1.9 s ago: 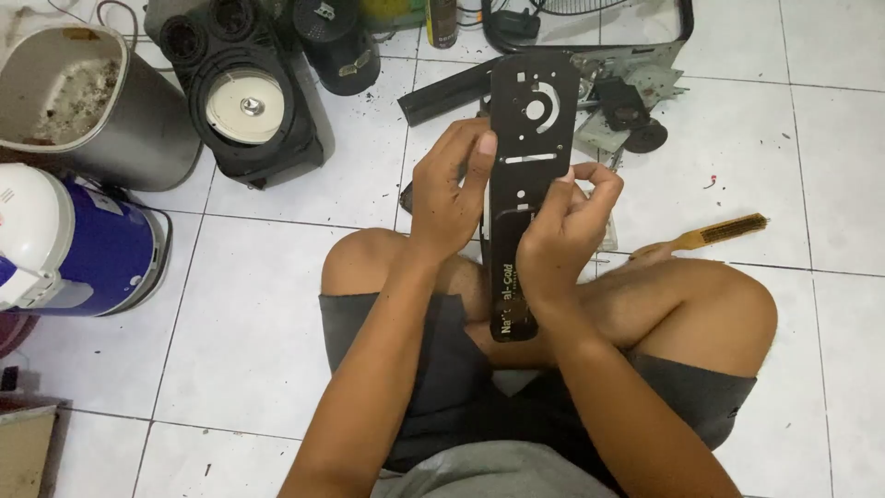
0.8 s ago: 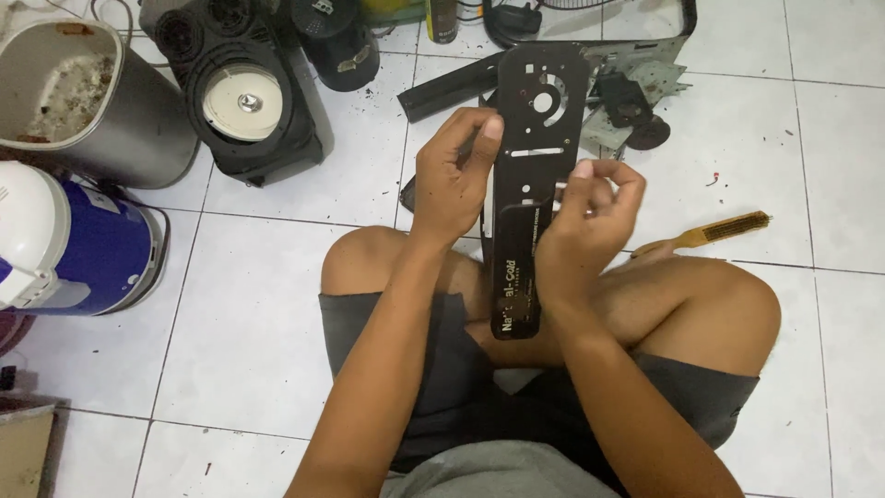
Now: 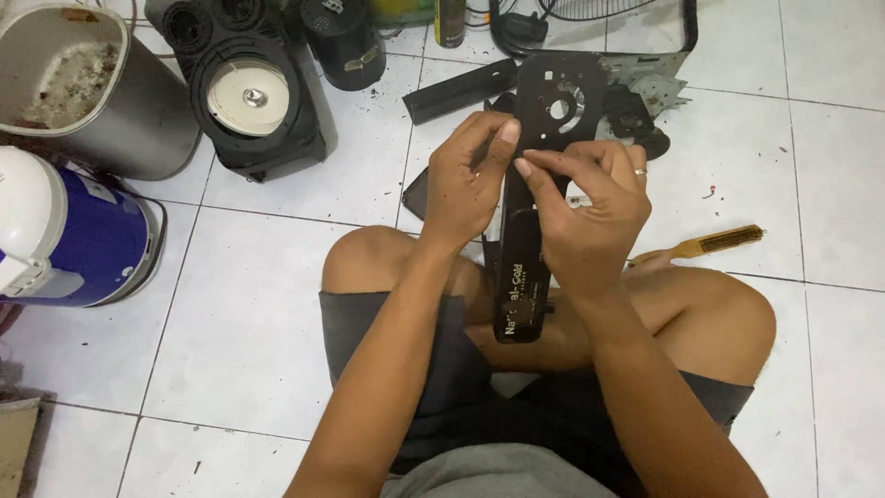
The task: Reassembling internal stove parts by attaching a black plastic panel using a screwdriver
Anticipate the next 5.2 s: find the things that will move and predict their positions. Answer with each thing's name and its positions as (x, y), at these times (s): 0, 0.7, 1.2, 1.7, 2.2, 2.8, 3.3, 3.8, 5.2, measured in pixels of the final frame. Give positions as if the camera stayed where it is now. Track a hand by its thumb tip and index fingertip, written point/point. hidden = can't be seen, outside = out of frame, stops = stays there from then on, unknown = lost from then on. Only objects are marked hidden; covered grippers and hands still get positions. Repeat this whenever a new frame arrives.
left hand: (508, 127)/(528, 135) (509, 127)/(526, 138) (510, 127)/(528, 137) (518, 133)/(536, 141) (521, 135)/(537, 146) (520, 136)/(535, 146) (522, 141)/(530, 141) (519, 133)/(536, 140) (520, 132)/(536, 140)
right hand: (522, 155)/(529, 155) (521, 156)/(523, 159) (525, 162)/(528, 165) (531, 159)/(532, 164) (538, 162)/(540, 167) (532, 162)/(538, 168) (532, 171)/(538, 169) (534, 159)/(532, 166) (530, 159)/(531, 161)

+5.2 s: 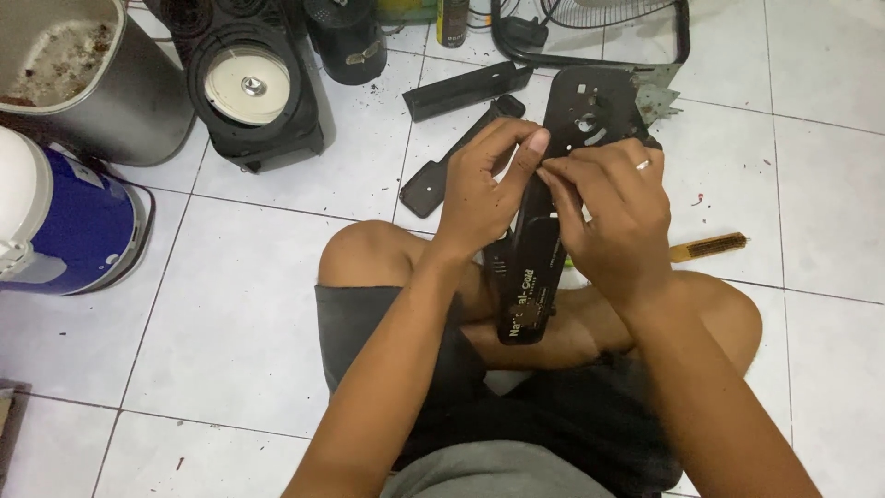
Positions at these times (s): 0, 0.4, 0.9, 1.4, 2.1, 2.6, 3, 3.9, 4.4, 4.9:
right hand: (545, 160)/(547, 162) (548, 164)/(549, 166) (547, 164)/(552, 165) (549, 160)/(555, 168) (561, 167)/(564, 171) (550, 166)/(553, 170) stops

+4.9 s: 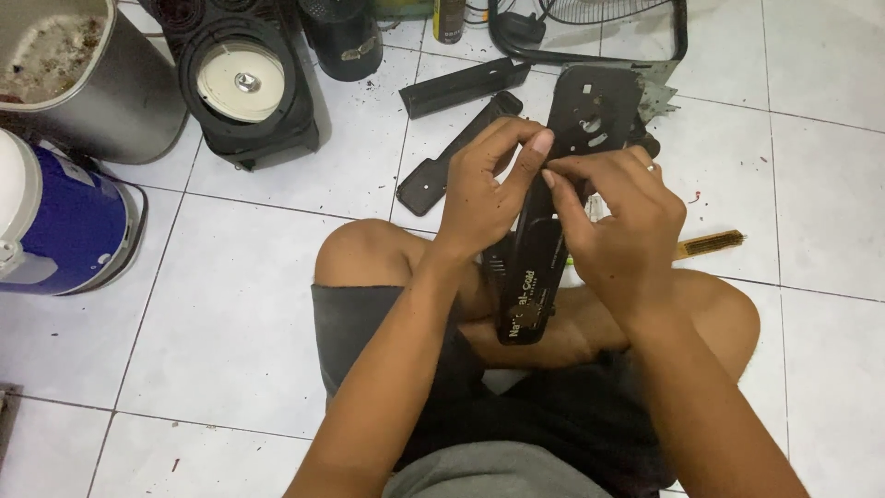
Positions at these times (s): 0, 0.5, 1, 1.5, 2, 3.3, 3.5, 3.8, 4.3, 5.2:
black stove panel with gold lettering and frame: (546, 205) (543, 205) (542, 205) (541, 202) (548, 204) (544, 206) (543, 206) (542, 206) (540, 206) (567, 195)
green-handled screwdriver: (570, 260) hidden hidden hidden hidden hidden hidden hidden hidden (540, 257)
right hand: (553, 168)/(554, 166) (547, 167)/(551, 170) (544, 163)/(547, 165) (543, 161)/(549, 168) (550, 166)/(558, 171) (541, 162)/(548, 167) (543, 161)/(548, 167) (537, 168)/(549, 166) (542, 163)/(547, 164) (560, 258)/(554, 249)

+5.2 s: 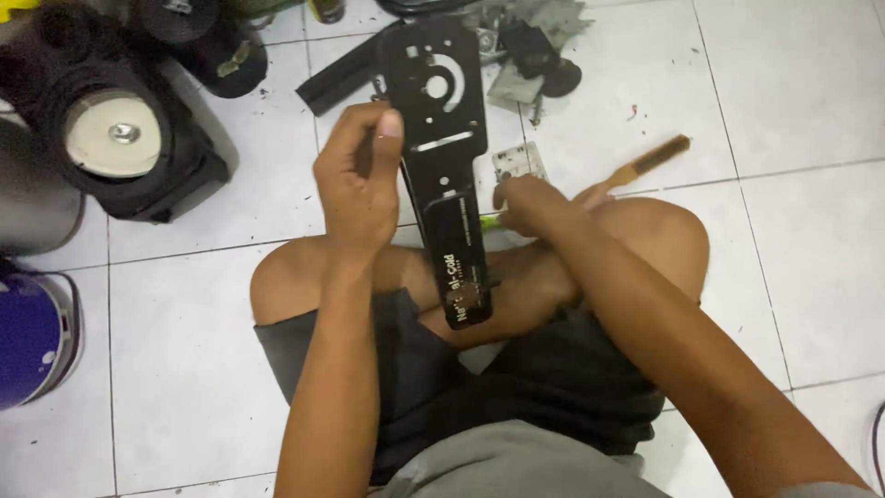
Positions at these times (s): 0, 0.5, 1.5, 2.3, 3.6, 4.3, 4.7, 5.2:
black stove panel with gold lettering and frame: (444, 172) (456, 160) (462, 195) (454, 186) (453, 190) (455, 193) (455, 192) (447, 193)
green-handled screwdriver: (489, 221) (499, 210) (577, 117) (503, 150) (476, 178) (469, 174) (472, 158) (445, 166)
left hand: (390, 118)/(412, 129) (409, 101)/(431, 114) (415, 106)/(426, 114) (409, 105)/(420, 112) (408, 110)/(417, 109) (411, 112)/(420, 110) (412, 112)/(421, 113) (400, 115)/(412, 112)
right hand: (508, 218)/(501, 210) (501, 212)/(494, 204) (549, 160)/(600, 57) (497, 175)/(499, 116) (478, 193)/(493, 150) (433, 199)/(500, 141) (445, 161)/(483, 140) (452, 178)/(452, 147)

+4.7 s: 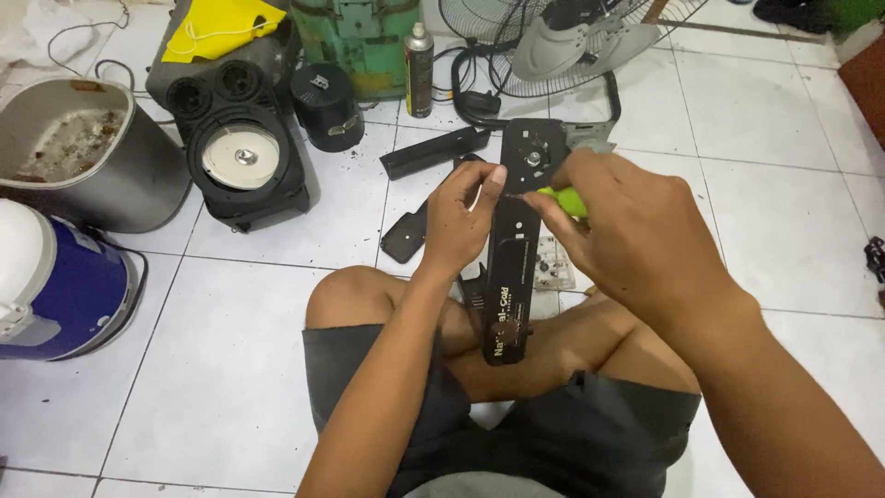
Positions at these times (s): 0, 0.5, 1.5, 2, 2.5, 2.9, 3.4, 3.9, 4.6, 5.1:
black stove panel with gold lettering and frame: (517, 238) (511, 238) (521, 240) (520, 240) (519, 240) (518, 241) (520, 243) (524, 244) (524, 245) (534, 248)
green-handled screwdriver: (556, 198) (543, 196) (557, 205) (560, 210) (549, 212) (552, 210) (552, 211) (549, 213) (557, 219) (582, 227)
left hand: (501, 177)/(503, 181) (493, 177)/(496, 179) (507, 180)/(507, 181) (505, 180)/(506, 182) (503, 181)/(503, 182) (502, 182)/(504, 183) (505, 185)/(507, 186) (510, 189)/(510, 187) (515, 188)/(515, 188) (527, 194)/(527, 192)
right hand: (536, 198)/(566, 187) (544, 206)/(552, 184) (563, 228)/(570, 189) (566, 231)/(578, 189) (560, 224)/(583, 210) (571, 228)/(590, 198) (553, 219)/(609, 234) (553, 223)/(604, 228) (570, 234)/(562, 210) (592, 255)/(594, 215)

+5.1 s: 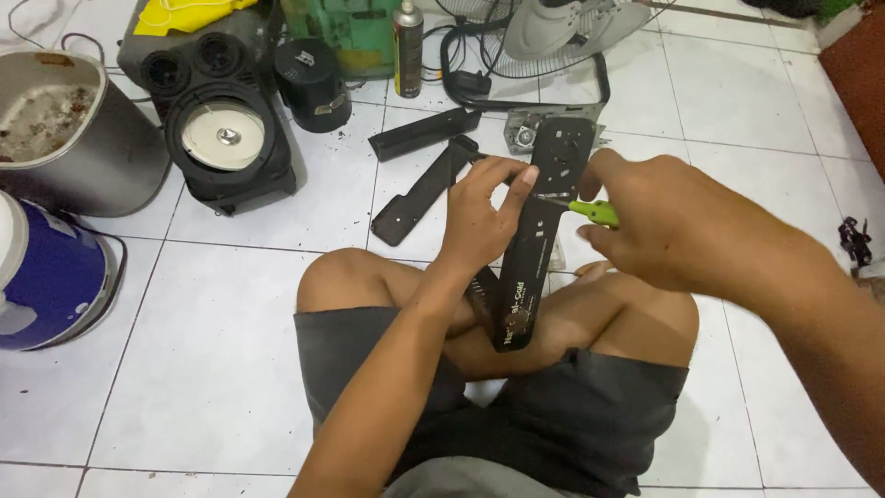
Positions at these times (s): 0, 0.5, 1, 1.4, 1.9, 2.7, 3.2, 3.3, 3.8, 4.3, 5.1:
black stove panel with gold lettering and frame: (536, 231) (538, 234) (540, 234) (536, 226) (536, 223) (498, 237) (496, 232) (495, 231) (494, 231) (492, 233) (487, 235)
green-handled screwdriver: (586, 210) (580, 216) (588, 222) (584, 249) (584, 259) (545, 279) (531, 280) (533, 281) (527, 279) (528, 278) (521, 281)
left hand: (531, 175)/(530, 173) (537, 175)/(534, 176) (539, 214)/(535, 180) (530, 236)/(528, 193) (510, 198)/(503, 186) (475, 206)/(474, 213) (478, 202)/(480, 212) (479, 203)/(480, 214) (479, 209)/(480, 217) (472, 208)/(483, 215) (467, 208)/(479, 220)
right hand: (597, 239)/(599, 197) (579, 225)/(613, 241) (588, 231)/(613, 237) (583, 258)/(595, 253) (580, 272)/(587, 256) (548, 290)/(543, 271) (527, 285)/(526, 282) (526, 298)/(532, 265) (531, 277)/(519, 275) (521, 283)/(515, 267) (519, 286)/(510, 267)

